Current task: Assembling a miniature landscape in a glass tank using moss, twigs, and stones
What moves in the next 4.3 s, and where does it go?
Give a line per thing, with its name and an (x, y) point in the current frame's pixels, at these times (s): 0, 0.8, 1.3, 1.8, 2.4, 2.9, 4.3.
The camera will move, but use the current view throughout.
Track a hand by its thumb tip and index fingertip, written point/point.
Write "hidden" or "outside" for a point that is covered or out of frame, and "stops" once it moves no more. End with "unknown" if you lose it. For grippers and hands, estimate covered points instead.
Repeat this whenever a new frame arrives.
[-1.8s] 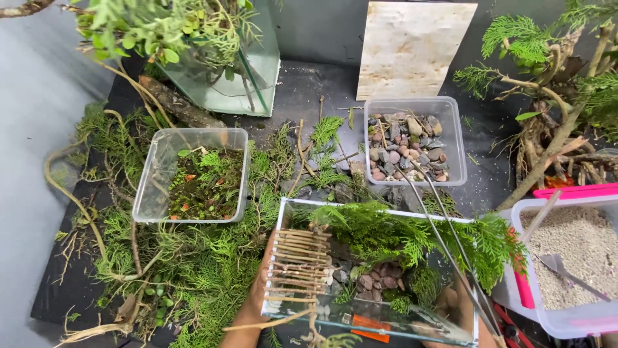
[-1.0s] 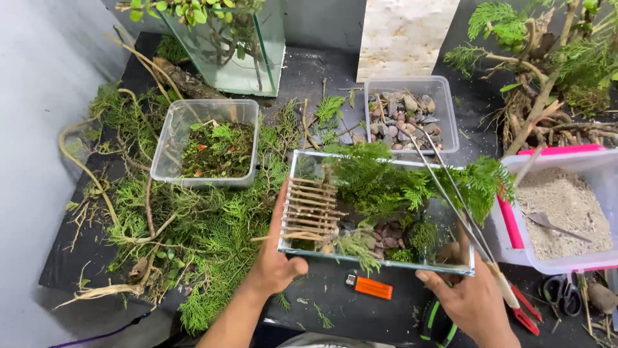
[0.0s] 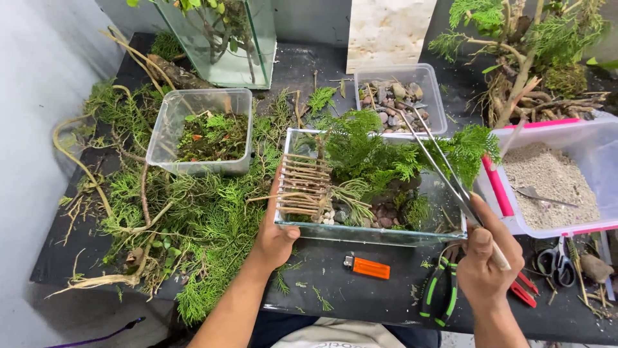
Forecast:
long metal tweezers: (452, 184) (553, 153) (529, 175) (497, 208) (489, 212) (471, 210) (454, 221)
right hand: (484, 234)/(480, 203) outside/(606, 243) (613, 222)/(604, 216) (551, 224)/(518, 202) (461, 211)/(453, 208) (449, 205)/(449, 202) (423, 217)/(425, 215)

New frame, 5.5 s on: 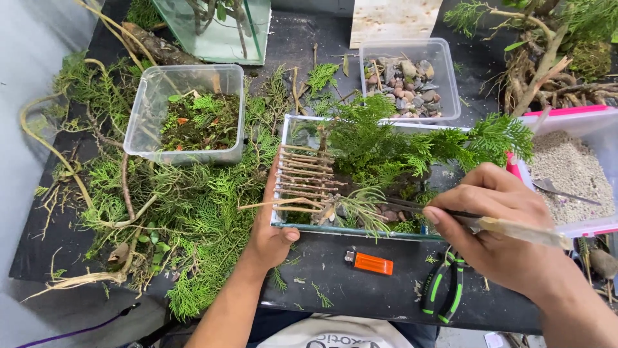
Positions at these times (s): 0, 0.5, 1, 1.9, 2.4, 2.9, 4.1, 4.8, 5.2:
long metal tweezers: (465, 219) (460, 235) (462, 236) (478, 234) (474, 232) (483, 232) (491, 226) (468, 216) (468, 217)
right hand: (430, 210)/(432, 208) (419, 224)/(427, 224) (420, 229)/(423, 225) (445, 225)/(450, 224) (442, 223)/(449, 223) (449, 221)/(455, 221) (450, 221)/(454, 222) (430, 216)/(432, 216) (426, 217)/(428, 216)

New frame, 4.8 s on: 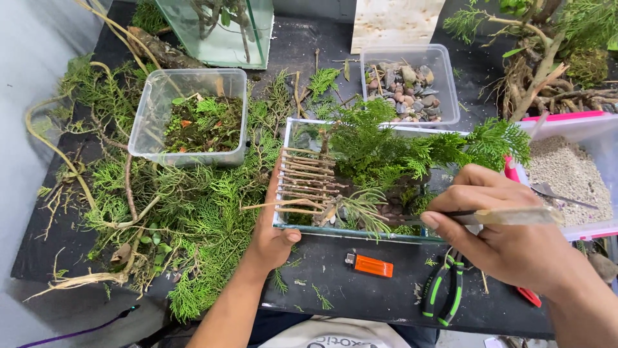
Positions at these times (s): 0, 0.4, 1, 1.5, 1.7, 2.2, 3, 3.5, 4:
long metal tweezers: (466, 217) (467, 219) (462, 211) (467, 210) (464, 210) (467, 211) (452, 215) (471, 213) (459, 215)
right hand: (429, 218)/(432, 218) (425, 219)/(428, 218) (419, 209)/(421, 208) (428, 206)/(432, 206) (428, 207)/(432, 205) (426, 205)/(432, 203) (414, 209)/(418, 209) (427, 207)/(433, 207) (411, 212)/(412, 208)

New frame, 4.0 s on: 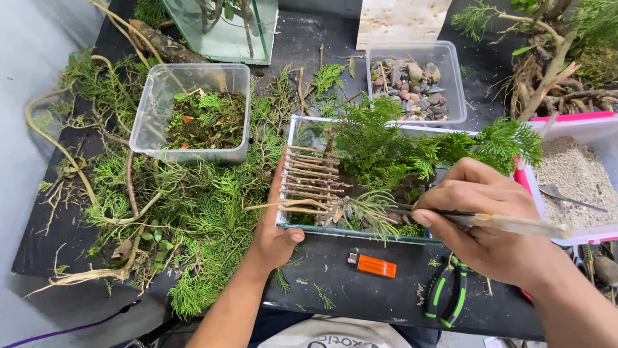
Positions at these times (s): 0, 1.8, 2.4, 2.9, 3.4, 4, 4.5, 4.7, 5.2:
glass tank with miniature landscape: (380, 181) (388, 187) (389, 186) (389, 188) (392, 188) (393, 193) stops
long metal tweezers: (468, 218) (616, 117) (603, 172) (589, 173) stops
left hand: (297, 236)/(286, 153) (295, 244)/(287, 158) (302, 235)/(288, 166) (300, 241)/(288, 163) (308, 241)/(286, 158) (341, 240)/(320, 163) (342, 241)/(324, 170) (338, 246)/(318, 170) (263, 256)/(250, 219)
right hand: (418, 215)/(419, 211) outside (593, 195)/(588, 172) (605, 217)/(578, 179) outside/(607, 210) (541, 242)/(522, 229) (521, 246)/(503, 229) (527, 252)/(513, 235) outside/(610, 290)

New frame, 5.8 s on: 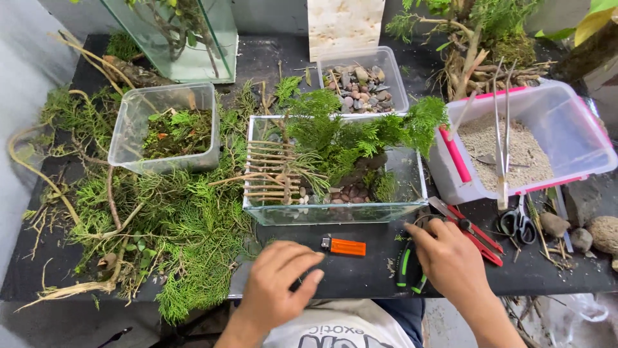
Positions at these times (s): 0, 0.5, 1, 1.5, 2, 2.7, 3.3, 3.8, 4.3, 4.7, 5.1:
thin curved twig: (427, 217) (427, 217) (424, 228) (435, 242) (512, 234) (408, 217) (362, 176) (334, 144) (332, 139) (319, 136) (307, 141)
left hand: (321, 271)/(320, 257) (343, 293)/(346, 283) (423, 316)/(430, 282) (406, 274)/(405, 259) (401, 268)/(402, 245) (321, 229)/(329, 224) (313, 233)/(318, 225) (298, 217)/(299, 211) (276, 210)/(267, 199) (285, 202)/(266, 165) (286, 196)/(291, 173)
right hand: (417, 240)/(407, 224) (448, 225)/(442, 215) (425, 233)/(414, 227) (449, 270)/(435, 266) (602, 262)/(586, 252) (384, 240)/(373, 228) (337, 235)/(338, 229) (339, 208)/(339, 199) (347, 160)/(346, 158) (321, 170)/(320, 167) (322, 175)/(322, 172)

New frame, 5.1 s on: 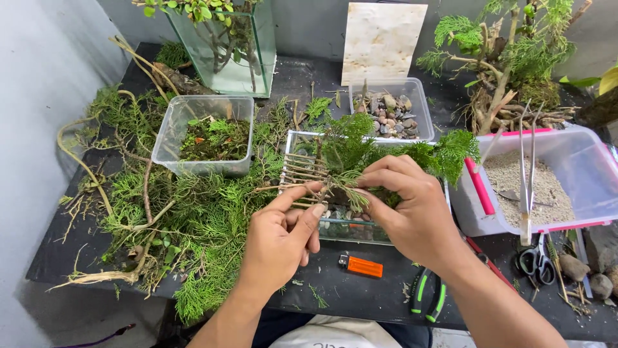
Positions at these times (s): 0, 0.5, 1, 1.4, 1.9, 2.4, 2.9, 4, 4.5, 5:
thin curved twig: (343, 159) (350, 154) (347, 157) (350, 156) (350, 157) (351, 157) (362, 156) (379, 153) (366, 178) (377, 193)
left hand: (321, 209)/(326, 187) (323, 206)/(327, 191) (323, 204)/(324, 196) (323, 203)/(324, 197) (323, 202)/(325, 199) (323, 201)/(324, 197) (324, 203)/(325, 197) (322, 213)/(311, 186) (345, 234)/(344, 224) (333, 214)/(337, 211)
right hand: (357, 192)/(358, 190) (361, 194)/(358, 189) (356, 194)/(355, 190) (353, 198)/(355, 187) (410, 190)/(401, 176) (354, 201)/(355, 186) (368, 184)/(362, 180) (371, 189)/(372, 187) (362, 218)/(372, 220) (383, 198)/(374, 176)

